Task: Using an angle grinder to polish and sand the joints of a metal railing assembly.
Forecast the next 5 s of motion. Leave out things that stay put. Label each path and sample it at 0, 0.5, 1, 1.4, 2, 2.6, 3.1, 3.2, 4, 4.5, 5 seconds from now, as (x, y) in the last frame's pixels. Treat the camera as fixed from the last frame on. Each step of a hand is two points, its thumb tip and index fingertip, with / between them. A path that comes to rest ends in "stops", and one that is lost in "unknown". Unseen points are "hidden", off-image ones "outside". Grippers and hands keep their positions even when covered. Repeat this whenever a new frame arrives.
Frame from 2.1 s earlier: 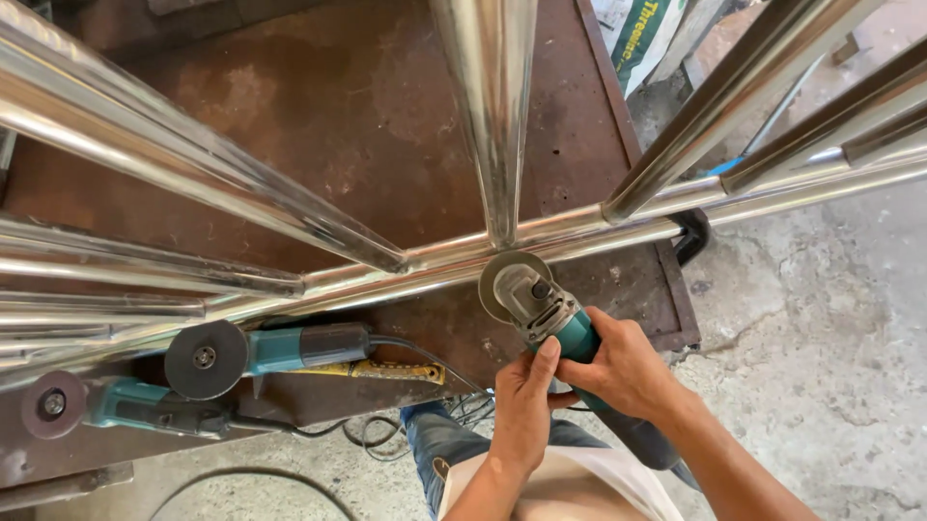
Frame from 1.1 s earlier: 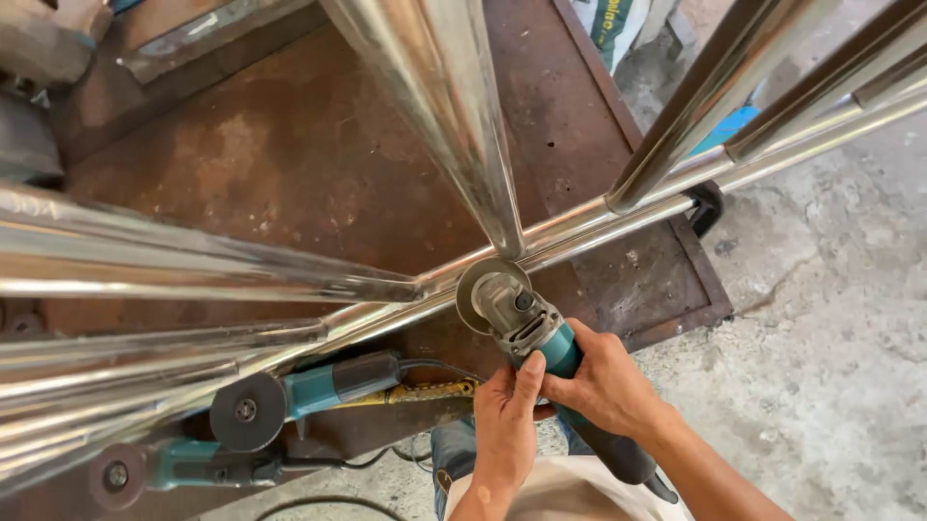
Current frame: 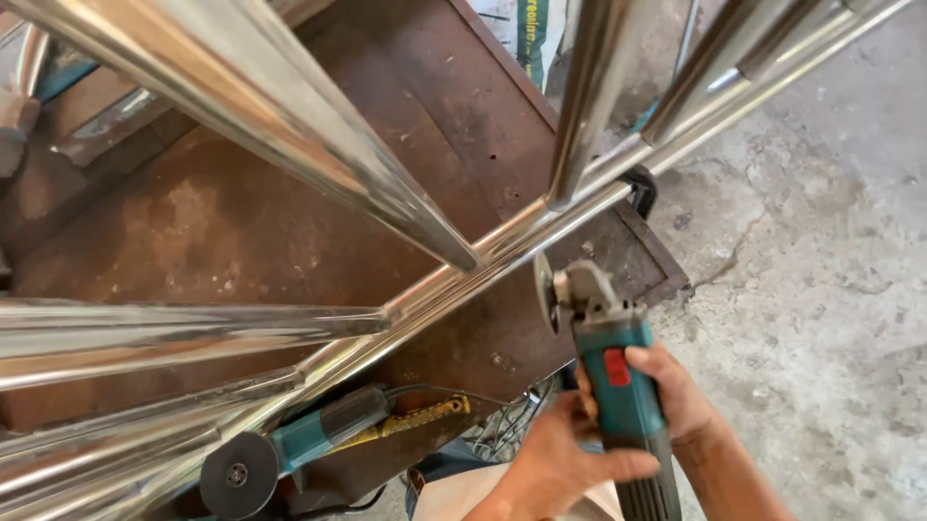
teal angle grinder with red switch: (617, 376) (608, 372) (596, 373) (598, 370) (595, 365) (575, 376) (568, 378) (568, 377) (565, 376) (571, 381) (610, 409)
left hand: (643, 474)/(626, 422) (612, 457)/(602, 431) (606, 408)/(586, 383) (603, 411)/(596, 396) (595, 416)/(587, 394) (580, 423)/(573, 402) (571, 424)/(565, 399) (572, 424)/(566, 402) (571, 425)/(564, 402) (565, 422)/(560, 400) (485, 258)/(477, 226)
right hand: (633, 365)/(590, 352) (584, 393)/(595, 381) (556, 388)/(577, 386) (577, 391)/(574, 391) (575, 389)/(570, 388) (558, 394)/(555, 391) (551, 395)/(545, 382) (553, 395)/(544, 383) (547, 394)/(542, 380) (558, 394)/(548, 372) (606, 422)/(594, 389)

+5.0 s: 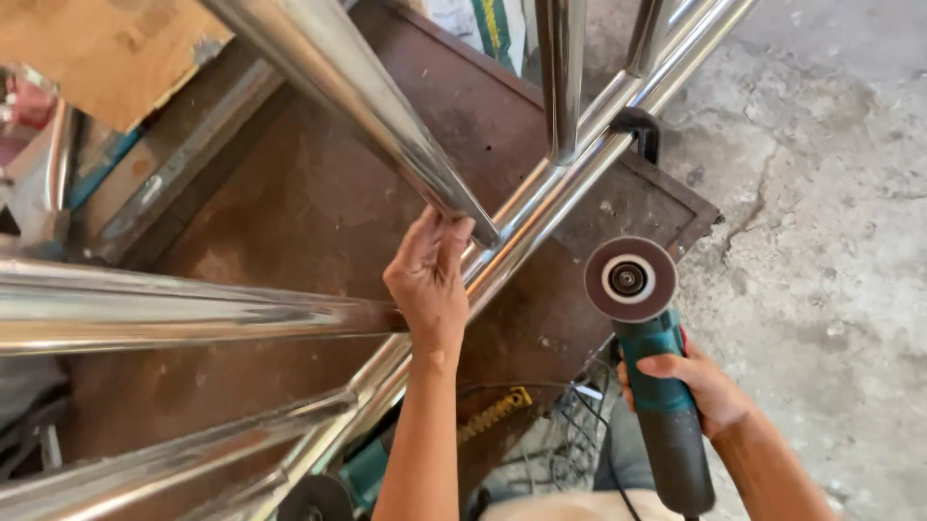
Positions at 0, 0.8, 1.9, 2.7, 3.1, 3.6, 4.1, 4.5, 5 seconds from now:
teal angle grinder with red switch: (652, 362) (641, 375) (554, 343) (563, 354) (560, 349) (559, 347) (572, 339) (577, 338) (587, 348)
left hand: (466, 237)/(449, 209) (606, 451)/(581, 431) (502, 355)/(540, 339) (512, 363)/(560, 366) (506, 359)/(550, 387) (510, 358)/(561, 372) (532, 348)/(571, 357) (538, 347)/(576, 350) (553, 355)/(584, 356)
right hand: (651, 375)/(630, 347) (634, 370)/(631, 358) (509, 375)/(547, 329) (529, 383)/(563, 340) (526, 378)/(561, 342) (530, 379)/(561, 341) (547, 368)/(564, 334) (550, 366)/(570, 331) (565, 375)/(577, 345)

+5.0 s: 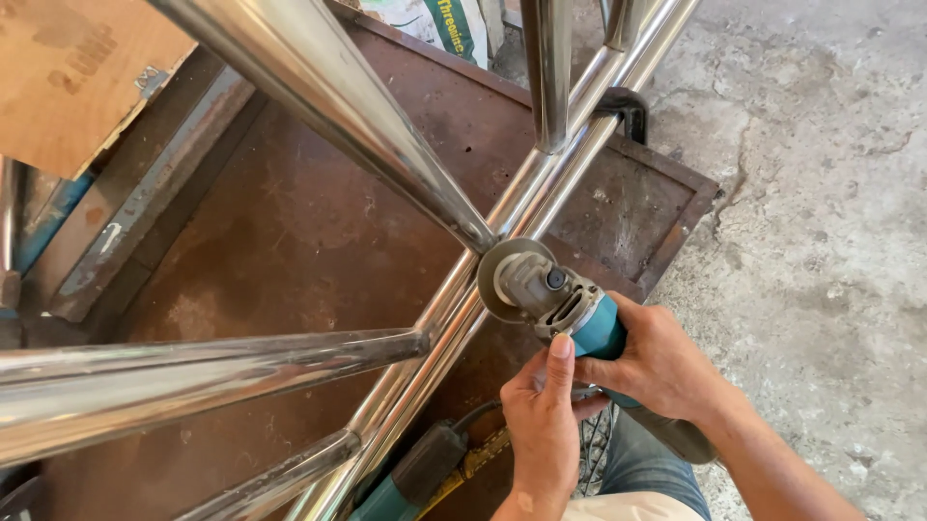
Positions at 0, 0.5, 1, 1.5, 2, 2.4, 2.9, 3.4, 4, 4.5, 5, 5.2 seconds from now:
teal angle grinder with red switch: (595, 331) (595, 337) (591, 313) (588, 315) (597, 307) (600, 301) (592, 305) (596, 301) (588, 307) (592, 318) (595, 311) (591, 320)
left hand: (560, 341)/(591, 341) (573, 360)/(589, 357) (574, 333)/(598, 338) (580, 334)/(596, 338) (587, 325)/(609, 341) (585, 325)/(609, 323) (569, 332)/(595, 306) (566, 325)/(601, 299) (562, 332)/(604, 310) (562, 339)/(604, 319) (564, 333)/(600, 319) (565, 338)/(599, 330)
right hand: (572, 364)/(581, 330) (579, 380)/(582, 341) (590, 351)/(576, 316) (582, 359)/(563, 323) (591, 351)/(571, 319) (604, 345)/(584, 307) (602, 349)/(591, 296) (598, 344)/(596, 298) (597, 347)/(603, 307) (598, 356)/(602, 311) (602, 348)/(605, 314) (595, 354)/(595, 320)

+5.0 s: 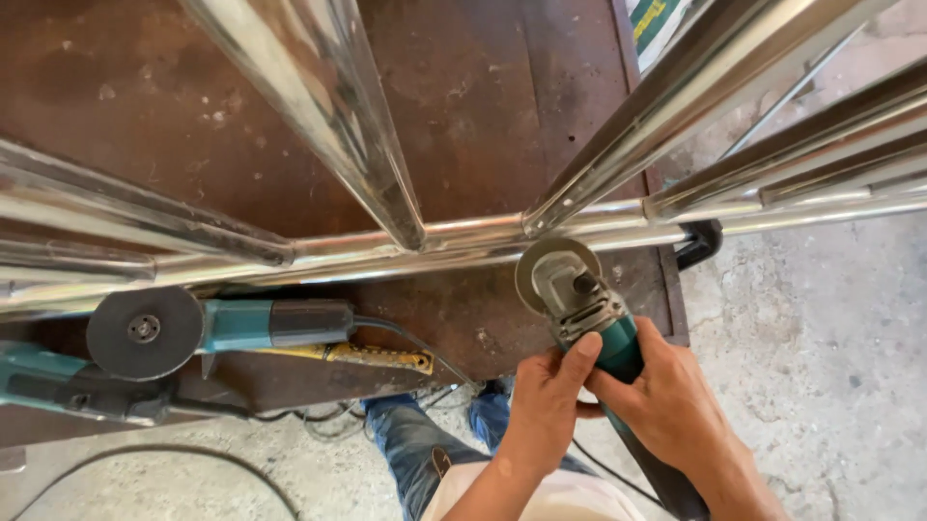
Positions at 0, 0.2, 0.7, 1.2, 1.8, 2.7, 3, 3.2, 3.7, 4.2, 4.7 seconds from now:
teal angle grinder with red switch: (614, 349) (603, 351) (599, 354) (611, 350) (592, 384) (676, 412) (610, 409) (569, 384) (548, 369) (549, 367) (537, 360)
left hand: (585, 342)/(606, 356) (583, 346)/(598, 362) (596, 351)/(588, 376) (615, 346)/(599, 384) (601, 387)/(586, 394) (575, 346)/(551, 320) (606, 418)/(588, 389) (565, 401)/(561, 374) (537, 383)/(527, 356) (530, 385)/(528, 363) (497, 371)/(504, 353)
right hand: (592, 377)/(613, 356) (580, 375)/(599, 353) (573, 369)/(573, 338) (586, 366)/(582, 341) (574, 403)/(565, 365) (667, 406)/(660, 389) (611, 392)/(596, 380) (576, 379)/(557, 362) (562, 360)/(537, 343) (553, 362)/(532, 343) (541, 368)/(531, 348)

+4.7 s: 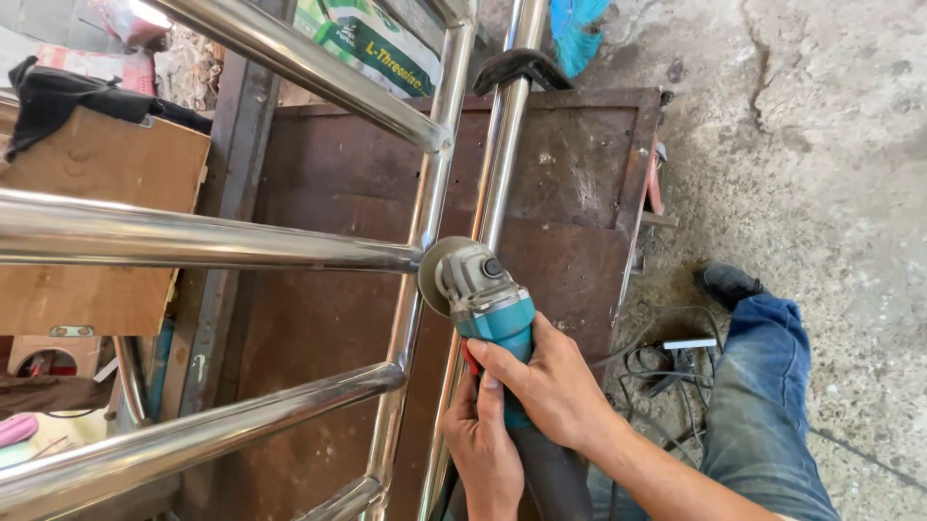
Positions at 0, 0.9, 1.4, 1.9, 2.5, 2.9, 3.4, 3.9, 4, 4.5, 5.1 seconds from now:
teal angle grinder with red switch: (505, 337) (503, 329) (493, 319) (490, 303) (503, 316) (491, 284) (522, 322) (513, 305) (510, 310) (511, 349) (523, 351)
left hand: (493, 377)/(503, 355) (485, 366)/(502, 333) (472, 355)/(508, 330) (471, 336)/(506, 309) (484, 349)/(516, 315) (478, 324)/(511, 291) (506, 351)/(541, 328) (495, 339)/(526, 308) (494, 344)/(526, 315) (500, 382)/(521, 353) (533, 389)/(526, 353)
right hand: (484, 351)/(490, 339) (475, 345)/(499, 330) (465, 340)/(500, 307) (460, 323)/(497, 298) (476, 339)/(510, 311) (472, 311)/(514, 287) (496, 346)/(527, 303) (488, 329)/(515, 299) (489, 335)/(512, 308) (494, 368)/(503, 351) (506, 365)/(501, 347)

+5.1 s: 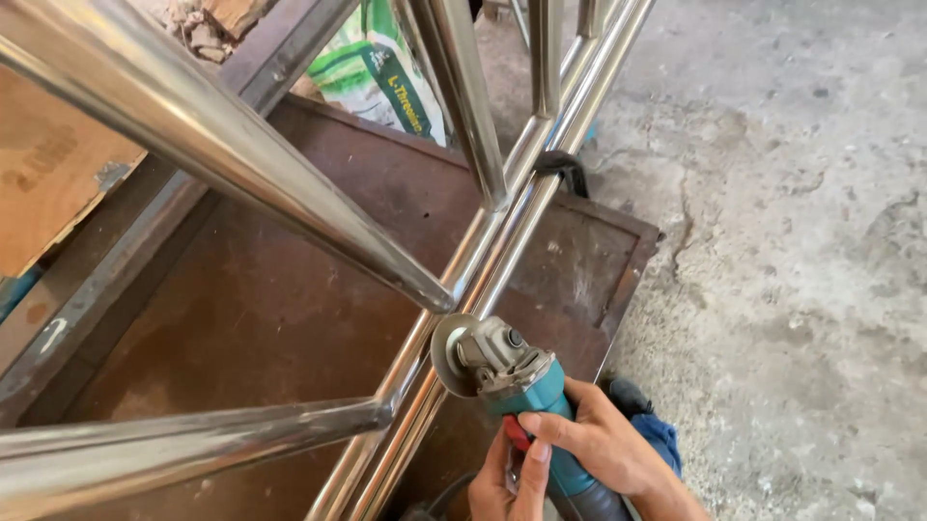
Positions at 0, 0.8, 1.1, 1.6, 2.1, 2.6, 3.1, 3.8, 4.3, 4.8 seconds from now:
teal angle grinder with red switch: (540, 412) (548, 383) (546, 385) (545, 367) (546, 368) (537, 384) (530, 387) (536, 389) (536, 401) (522, 422)
left hand: (545, 457)/(531, 415) (564, 416)/(544, 390) (562, 415)/(543, 389) (554, 401)/(548, 379) (551, 404)/(548, 389) (503, 405)/(531, 388) (508, 392)/(531, 386) (499, 391)/(532, 384) (514, 402)/(536, 399) (501, 427)/(520, 425)
right hand: (533, 426)/(516, 404) (545, 394)/(524, 380) (540, 396)/(522, 383) (538, 381)/(519, 367) (538, 383)/(520, 368) (516, 402)/(527, 375) (505, 403)/(514, 379) (505, 401)/(529, 382) (509, 413)/(516, 385) (498, 436)/(502, 408)

